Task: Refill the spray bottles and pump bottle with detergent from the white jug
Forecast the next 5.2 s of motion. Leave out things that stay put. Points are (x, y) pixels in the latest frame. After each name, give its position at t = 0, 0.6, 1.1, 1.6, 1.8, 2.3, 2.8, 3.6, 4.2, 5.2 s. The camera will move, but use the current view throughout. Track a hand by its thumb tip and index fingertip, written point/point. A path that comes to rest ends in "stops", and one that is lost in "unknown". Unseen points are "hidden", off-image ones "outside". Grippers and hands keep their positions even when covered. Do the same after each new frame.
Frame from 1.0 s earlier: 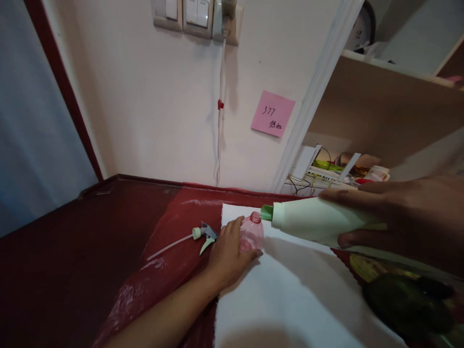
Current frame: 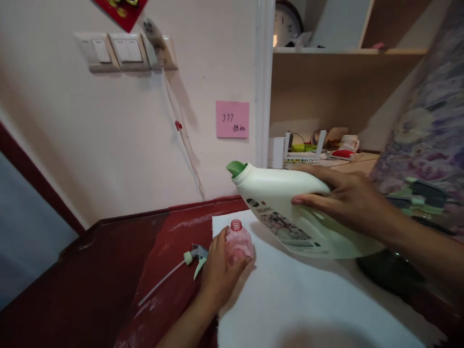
white detergent jug: (301, 213) (260, 203) (262, 200) stops
grey and green spray head with tube: (197, 255) (197, 255) (197, 255) (197, 255) (197, 255) (197, 255) (198, 254) (214, 148) (218, 178) (234, 224)
left hand: (244, 255)/(229, 228) (244, 251)/(228, 225) (244, 250)/(228, 224) (245, 250)/(227, 223) (253, 256)/(234, 226) (211, 245)/(206, 227) (192, 257)/(193, 258) (225, 152)/(220, 153) (235, 179)/(223, 178) (238, 228)/(233, 219)
right hand: (293, 195)/(290, 172) (271, 193)/(277, 180) (282, 200)/(290, 180) (237, 256)/(238, 221) (241, 259)/(241, 224) (242, 261)/(242, 228) (243, 262)/(242, 228) (242, 261)/(242, 227) (241, 261)/(241, 227) (239, 266)/(241, 227)

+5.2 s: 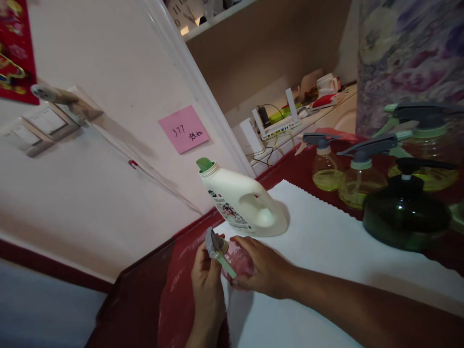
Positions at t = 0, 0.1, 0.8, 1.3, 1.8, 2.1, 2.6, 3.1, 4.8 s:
pink spray bottle: (239, 260) (239, 260) (238, 262) (238, 261) (238, 262) (238, 262) (239, 262) (233, 267) (300, 235)
grey and green spray head with tube: (216, 246) (215, 244) (211, 245) (210, 245) (209, 243) (209, 242) (210, 241) (205, 239) (292, 182)
left hand: (220, 249)/(216, 238) (220, 249)/(218, 240) (219, 248)/(220, 240) (217, 249)/(214, 239) (219, 248)/(224, 240) (222, 246)/(218, 237) (223, 248)/(216, 236) (221, 247)/(221, 238) (238, 259)/(237, 242)
right hand: (234, 287)/(230, 240) (235, 285)/(230, 240) (235, 285)/(229, 240) (235, 283)/(230, 240) (237, 282)/(231, 239) (237, 281)/(228, 238) (237, 282)/(228, 238) (236, 275)/(211, 242) (293, 241)/(292, 203)

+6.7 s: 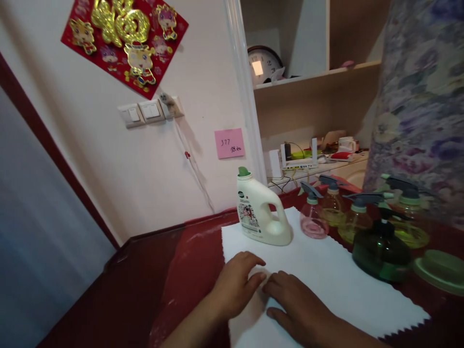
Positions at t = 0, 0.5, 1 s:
left hand: (265, 273)/(268, 267) outside/(257, 323) outside/(258, 321)
right hand: (274, 310)/(263, 298) (273, 311)/(268, 314) (273, 312)/(271, 319)

